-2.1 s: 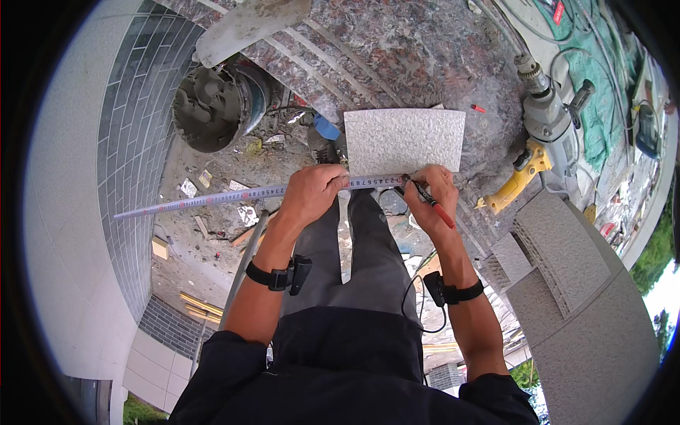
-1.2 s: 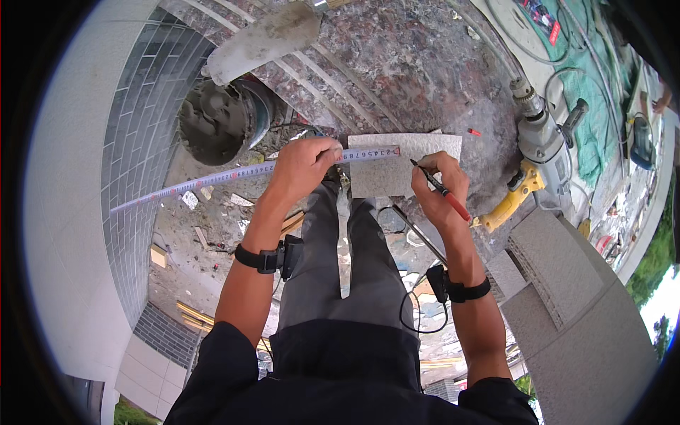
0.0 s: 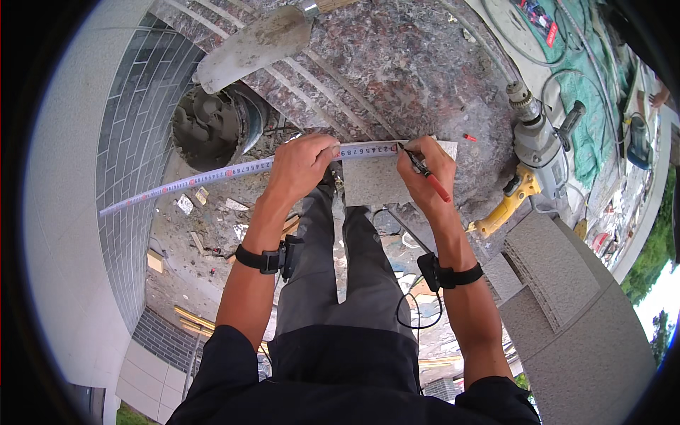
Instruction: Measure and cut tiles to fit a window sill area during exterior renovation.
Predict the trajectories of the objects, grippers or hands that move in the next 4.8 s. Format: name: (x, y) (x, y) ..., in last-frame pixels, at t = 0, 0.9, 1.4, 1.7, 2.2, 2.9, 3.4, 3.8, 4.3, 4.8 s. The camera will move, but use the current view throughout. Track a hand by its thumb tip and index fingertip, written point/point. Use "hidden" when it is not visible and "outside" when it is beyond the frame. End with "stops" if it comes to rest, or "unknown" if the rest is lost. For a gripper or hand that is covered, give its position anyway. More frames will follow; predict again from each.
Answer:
measuring tape strip: (236, 170) (235, 169) (235, 182) (259, 227) (188, 244) (365, 177) (370, 170) stops
red and black marker pen: (426, 173) (426, 175) (435, 204) (440, 276) (309, 266) (372, 280) (374, 271) (377, 270) (376, 269) (371, 269)
left hand: (333, 150)/(335, 145) (334, 150)/(334, 146) (336, 167)/(337, 163) (347, 209)/(343, 204) unknown
right hand: (405, 155)/(412, 152) (404, 155)/(413, 154) (413, 178)/(421, 171) (428, 244)/(433, 238) (285, 262)/(292, 234) (367, 267)/(383, 256) (373, 258)/(389, 248) (375, 258)/(391, 247) (373, 258)/(389, 247) (371, 258)/(385, 246)

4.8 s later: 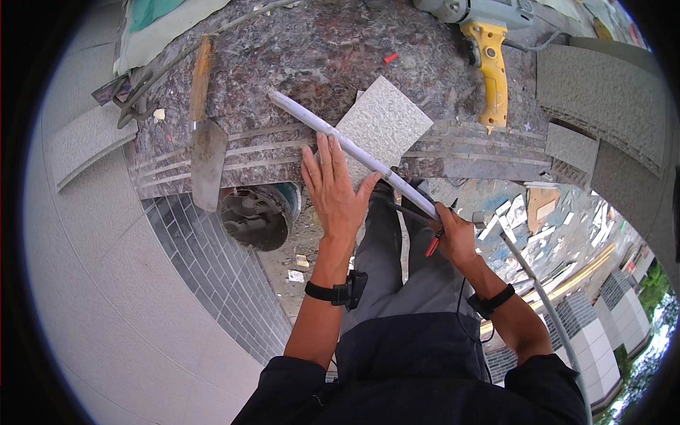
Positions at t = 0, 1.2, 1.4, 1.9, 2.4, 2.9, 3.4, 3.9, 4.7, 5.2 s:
measuring tape strip: (360, 155) (361, 155) (362, 156) (352, 145) (348, 142) (353, 144) (365, 155) (373, 161) (248, 255) (171, 350)
red and black marker pen: (440, 233) (441, 231) (445, 233) (387, 161) (371, 159) (383, 167) (418, 193) (414, 86) (398, 162) (266, 347)
small red marker cap: (391, 57) (391, 57) (391, 57) (391, 57) (391, 57) (391, 57) (391, 57) (390, 58) (351, 150) (212, 311)
right hand: (434, 222)/(437, 204) (432, 223)/(440, 204) (437, 225)/(446, 202) (364, 157)/(362, 137) (356, 155)/(353, 140) (368, 162)/(364, 147) (405, 189)/(402, 178) (411, 86)/(402, 65) (359, 159)/(360, 140) (213, 341)/(197, 323)

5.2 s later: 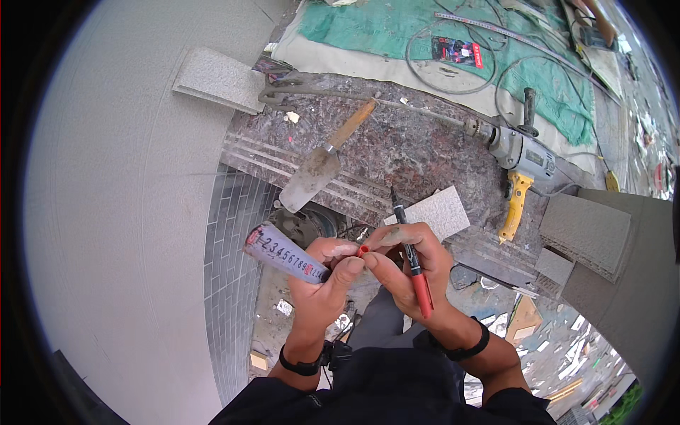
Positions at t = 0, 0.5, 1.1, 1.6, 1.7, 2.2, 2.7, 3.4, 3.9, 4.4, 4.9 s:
rectangular textured light-grey tile: (429, 218) (429, 218) (429, 218) (429, 218) (429, 218) (429, 218) (429, 218) (418, 215) (392, 233) (362, 259) (486, 311)
measuring tape strip: (297, 263) (265, 316) (395, 348) (480, 397) (490, 411) (466, 343) (446, 279) (474, 223) (475, 238) (489, 233) (500, 255)
red and black marker pen: (413, 263) hidden hidden hidden hidden (647, 337) (545, 337) (544, 376) (520, 329) (535, 261) (535, 276)
small red marker cap: (364, 250) (337, 333) (480, 398) (534, 406) (645, 312) (654, 270) (547, 293) hidden hidden (548, 245) (549, 264)
left hand: (360, 261)/(349, 246) (338, 307)/(326, 297) (432, 345)/(422, 326) (478, 353)/(493, 335) (471, 346)/(486, 325) (455, 313)/(452, 303) (465, 310)/(470, 292) (391, 236)/(391, 235) (364, 254)/(366, 252) (320, 269)/(321, 265) (477, 304)/(478, 298)
right hand: (365, 262)/(376, 244) (470, 332)/(466, 328) (528, 330)/(513, 331) (553, 293)/(522, 319) (623, 309)/(578, 316) (590, 307)/(604, 298) (491, 322)/(501, 309) (535, 359)/(541, 355) (507, 320)/(514, 317) (503, 271)/(505, 261) (467, 378)/(465, 379)

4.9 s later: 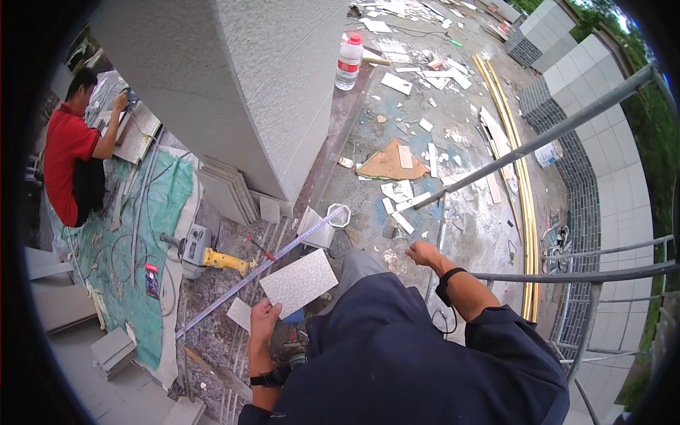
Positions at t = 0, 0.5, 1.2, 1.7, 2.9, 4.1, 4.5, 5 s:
rectangular textured light-grey tile: (300, 283) (390, 169) (448, 59) (410, 25) (274, 4) (143, 42) (131, 55) (104, 67)
left hand: (279, 305)/(279, 300) (370, 178)/(370, 175) (441, 63)/(440, 64) (406, 27)/(404, 28) (276, 4)/(273, 7) (145, 41)/(144, 45) (132, 55)/(133, 57) (108, 63)/(108, 64)
right hand: (407, 256)/(412, 255) (428, 201)/(432, 206) (482, 134)/(483, 137) (482, 96)/(482, 99) outside (166, 14)/(169, 13) (154, 12)/(155, 11) (112, 41)/(113, 41)

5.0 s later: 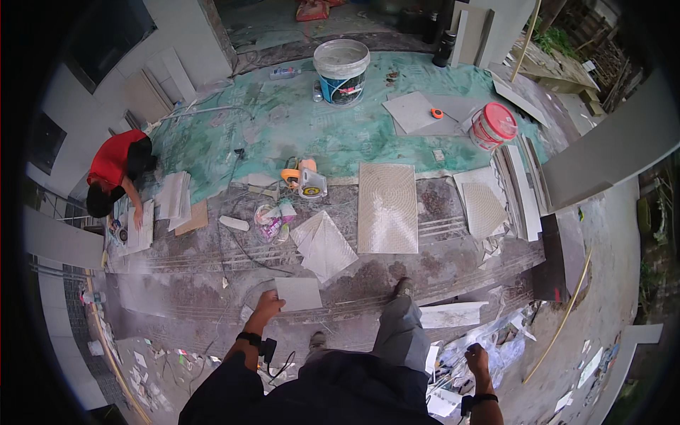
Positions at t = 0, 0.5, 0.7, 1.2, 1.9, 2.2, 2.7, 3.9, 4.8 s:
rectangular textured light-grey tile: (299, 293) (284, 308) (290, 298) (314, 301) (407, 219) (390, 215) (378, 222) (383, 219) (384, 218)
orange and grey electric tile cutter: (304, 180) (304, 180) (304, 180) (304, 180) (304, 180) (302, 183) (330, 165) (379, 211) (380, 212)
left hand: (283, 303)/(282, 302) (275, 328)/(274, 325) (286, 322)/(284, 317) (330, 322)/(323, 322) (426, 217)/(422, 223) (408, 215)/(405, 219) (393, 219)/(397, 231) stops
right hand: (465, 354)/(468, 354) (464, 275)/(469, 270) (471, 246)/(471, 247) (304, 76)/(312, 69) (274, 149)/(274, 149) (270, 188)/(272, 189) (312, 157)/(304, 163) (361, 208)/(359, 212) (363, 210)/(361, 213)

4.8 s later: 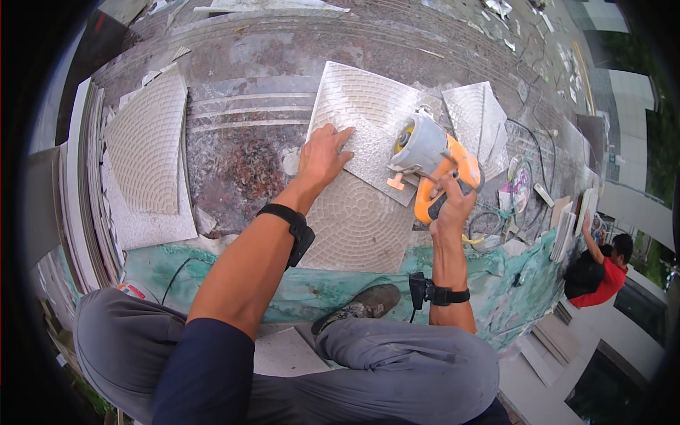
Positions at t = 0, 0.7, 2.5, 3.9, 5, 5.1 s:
orange and grey electric tile cutter: (433, 161) (430, 161) (422, 168) (414, 181) (409, 192) (409, 192)
right hand: (447, 177)/(451, 173) (445, 177)/(450, 172) (443, 182)/(446, 176) (435, 201)/(439, 190) (430, 210)/(434, 204) (429, 211)/(434, 201)

